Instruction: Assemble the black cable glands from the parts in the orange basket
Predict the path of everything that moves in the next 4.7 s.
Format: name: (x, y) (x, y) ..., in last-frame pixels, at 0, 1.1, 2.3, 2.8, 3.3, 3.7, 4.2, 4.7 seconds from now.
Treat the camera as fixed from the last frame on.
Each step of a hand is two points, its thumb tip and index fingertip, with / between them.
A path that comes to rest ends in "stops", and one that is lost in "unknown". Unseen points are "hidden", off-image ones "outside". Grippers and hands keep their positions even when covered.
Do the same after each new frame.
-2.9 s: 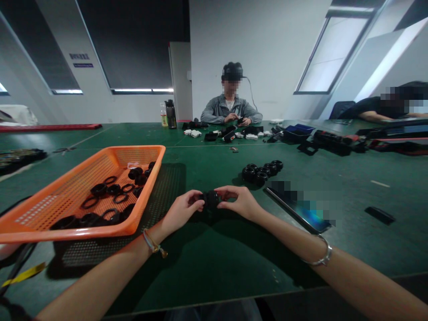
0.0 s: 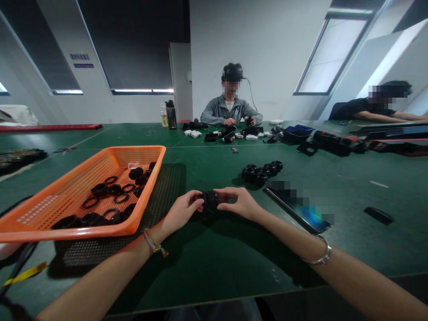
left hand: (203, 201)/(204, 197) (203, 201)/(204, 198) (204, 202)/(205, 198) (203, 202)/(205, 199) (205, 203)/(205, 199) (206, 207)/(205, 202) (208, 203)/(211, 199) (208, 208)/(209, 205)

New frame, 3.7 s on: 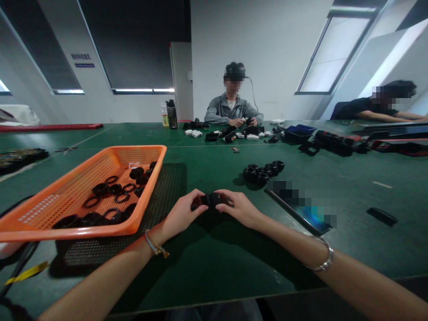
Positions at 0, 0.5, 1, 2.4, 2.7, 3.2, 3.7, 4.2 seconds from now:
black cable gland: (212, 200) (214, 199) (212, 203) (213, 204) (214, 205) (213, 201) (214, 197) (240, 181)
right hand: (216, 207)/(211, 197) (218, 208)/(209, 194) (215, 213)/(208, 199) (214, 213)/(208, 197) (215, 214)/(210, 200) (215, 210)/(209, 198) (215, 203)/(210, 192) (233, 182)/(237, 176)

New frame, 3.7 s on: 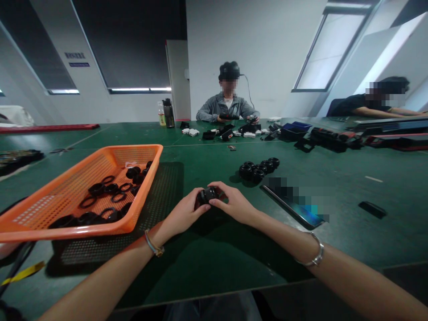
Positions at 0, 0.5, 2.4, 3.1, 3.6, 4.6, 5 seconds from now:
black cable gland: (209, 194) (235, 178) (236, 177) (242, 173) stops
black threaded gland body: (135, 171) (135, 171) hidden (209, 187) (199, 186) (205, 191) (204, 191)
right hand: (211, 201)/(206, 190) (229, 180)/(233, 174) (233, 176)/(230, 171) (215, 192)/(212, 185) (216, 197)/(212, 184) (215, 200)/(210, 186) (215, 201)/(211, 185)

